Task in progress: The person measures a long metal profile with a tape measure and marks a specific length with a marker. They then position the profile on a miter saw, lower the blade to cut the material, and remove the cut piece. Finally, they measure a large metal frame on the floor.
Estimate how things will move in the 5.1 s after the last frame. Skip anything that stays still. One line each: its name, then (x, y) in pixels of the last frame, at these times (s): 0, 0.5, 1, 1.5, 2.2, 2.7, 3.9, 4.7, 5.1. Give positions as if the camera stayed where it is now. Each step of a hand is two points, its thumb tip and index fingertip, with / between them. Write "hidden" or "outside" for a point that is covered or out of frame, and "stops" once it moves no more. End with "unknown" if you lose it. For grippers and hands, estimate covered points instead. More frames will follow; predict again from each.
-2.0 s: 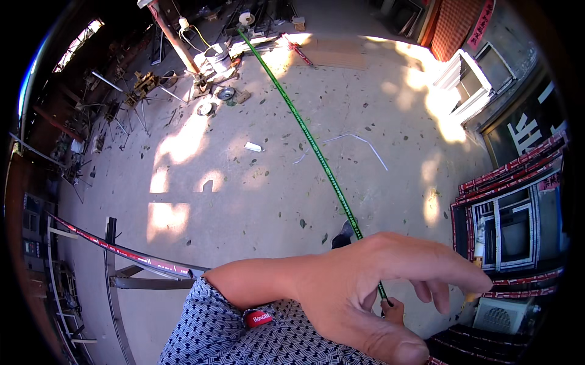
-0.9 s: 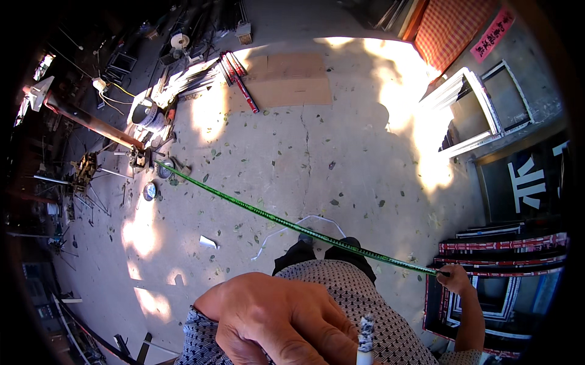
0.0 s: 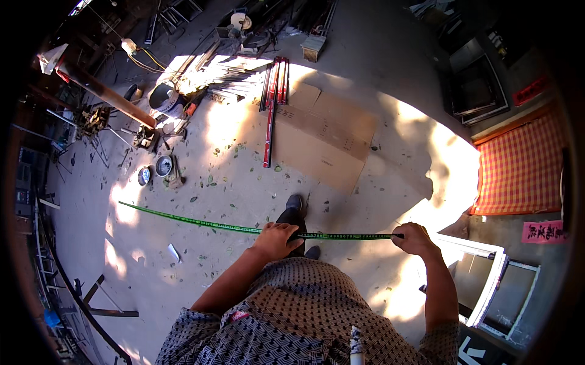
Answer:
tape measure with green blade: (256, 231) (260, 136) (274, 62) (281, 30) (257, 15) (262, 11) (255, 22) (266, 49) (267, 53)
left hand: (301, 241)/(296, 229) (304, 137)/(297, 146) (306, 72)/(299, 81) (307, 37)/(303, 46) (279, 23)/(276, 30) (277, 14)/(273, 15) (276, 17)/(278, 20) (250, 26)/(251, 29) (258, 23)/(259, 26)
right hand: (395, 239)/(398, 239) (381, 116)/(384, 117) (356, 48)/(357, 50) (336, 18)/(338, 20) (301, 3)/(302, 5) (289, 3)/(290, 4) (277, 19)/(279, 21) (284, 45)/(285, 47) (285, 50)/(283, 51)

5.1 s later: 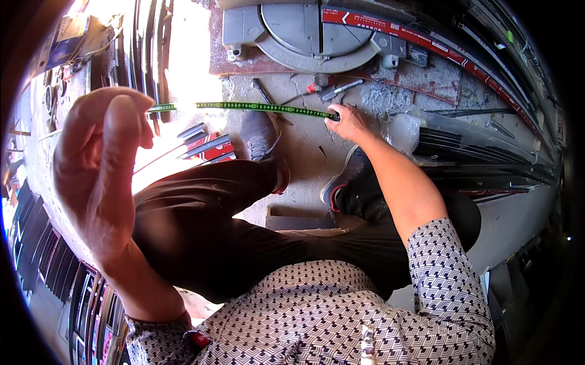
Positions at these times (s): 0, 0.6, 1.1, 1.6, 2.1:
tape measure with green blade: (229, 106) (225, 107) (200, 106) (213, 105) (213, 105)
lit cigarette: (367, 347) (367, 347) (367, 347) (216, 214) (88, 120)
left hand: (121, 102)/(143, 103) outside outside outside/(139, 202) (57, 140)/(79, 68)
right hand: (326, 122)/(330, 111) (327, 126)/(333, 109) (347, 107)/(353, 101) (408, 53)/(407, 58) (415, 32)/(415, 39)

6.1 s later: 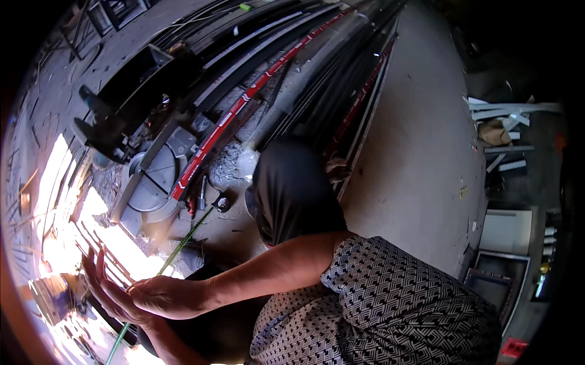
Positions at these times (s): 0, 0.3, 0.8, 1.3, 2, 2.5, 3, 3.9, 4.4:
long dark metal profile with red film: (356, 105) (356, 105) (339, 129) (338, 129) (350, 99) (336, 70) (261, 125) (242, 155) (180, 197)
lit cigarette: hidden hidden hidden hidden hidden (202, 348) outside hidden hidden
left hand: (110, 286)/(93, 252) (97, 274)/(88, 257) (115, 277)/(101, 268) (111, 271)/(98, 260) (121, 239)/(116, 220) outside/(198, 350) outside (182, 224)/(170, 210) (125, 261)/(122, 265)
right hand: (136, 301)/(138, 305) (245, 131)/(235, 130) (299, 182)/(307, 183) (292, 185)/(301, 187) (306, 150)/(306, 152) (298, 81)/(291, 89) (215, 143)/(207, 155) (176, 200)/(169, 204) (264, 117)/(244, 117)

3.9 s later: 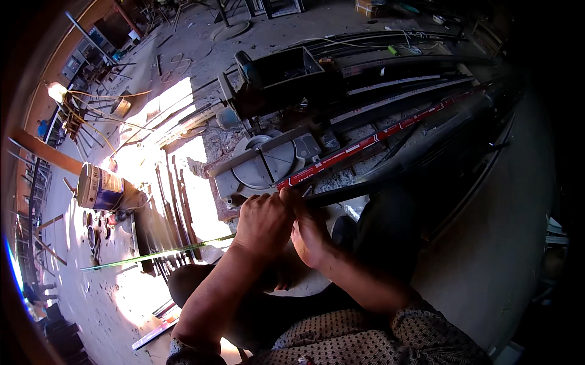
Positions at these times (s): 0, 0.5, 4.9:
long dark metal profile with red film: (375, 186) (304, 192) (180, 194)
left hand: (289, 213)/(286, 196) (217, 211)/(207, 213) (169, 208)/(164, 204)
right hand: (296, 192)/(285, 191) (392, 163)/(376, 156) unknown

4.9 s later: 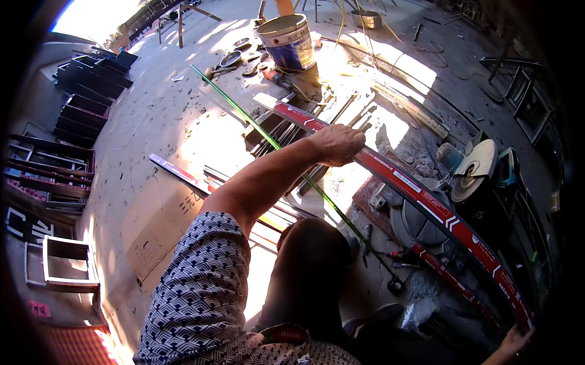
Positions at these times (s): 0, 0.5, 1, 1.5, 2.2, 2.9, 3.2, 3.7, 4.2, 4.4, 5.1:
long dark metal profile with red film: (402, 181) (380, 182) (365, 181) (344, 175) (363, 193) (347, 175) (339, 172) (333, 162) (330, 156) (334, 155) (337, 156)
left hand: (354, 152)/(356, 145) (345, 152)/(344, 148) (364, 177)/(359, 175) (319, 154)/(321, 150) (341, 171)/(339, 169) (330, 161)/(331, 157) (326, 163)/(330, 158) (313, 155)/(318, 147) (315, 148)/(317, 142) (319, 146)/(321, 140) (325, 145)/(326, 142)

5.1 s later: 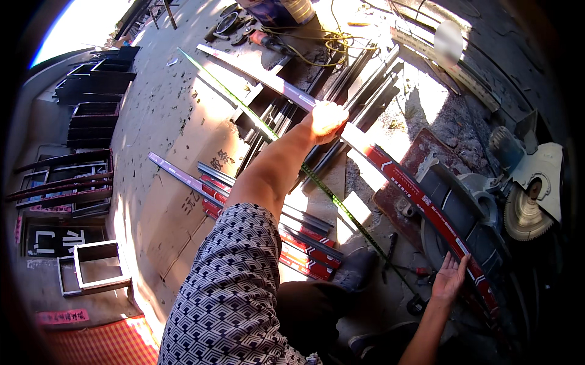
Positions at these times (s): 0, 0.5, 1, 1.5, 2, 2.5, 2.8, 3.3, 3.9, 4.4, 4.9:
tape measure with green blade: (311, 174) (311, 174) (311, 174) (311, 174) (364, 221) (356, 218) (358, 225) (336, 204) (311, 168) (389, 204) (437, 233)
long dark metal profile with red film: (356, 141) (350, 141) (396, 183) (390, 170) (385, 162) (387, 161) (386, 160) (387, 161) (358, 136) (387, 163) (400, 175)
left hand: (340, 124)/(341, 121) (381, 165)/(377, 162) (373, 157)/(371, 155) (361, 141)/(360, 139) (363, 142)/(366, 140) (362, 149)/(378, 133) (365, 149)/(380, 133) (377, 154)/(375, 154) (385, 163)/(382, 160) (385, 176)/(388, 156) (385, 168)/(384, 151)
right hand: (469, 257)/(465, 247) (454, 238)/(449, 230) (442, 224)/(436, 219) (420, 239)/(414, 238) (405, 298)/(420, 290) (403, 304)/(417, 292) (406, 314)/(418, 299) (419, 319)/(422, 310) (444, 308)/(447, 299) (456, 298)/(458, 290) (465, 286)/(466, 277)

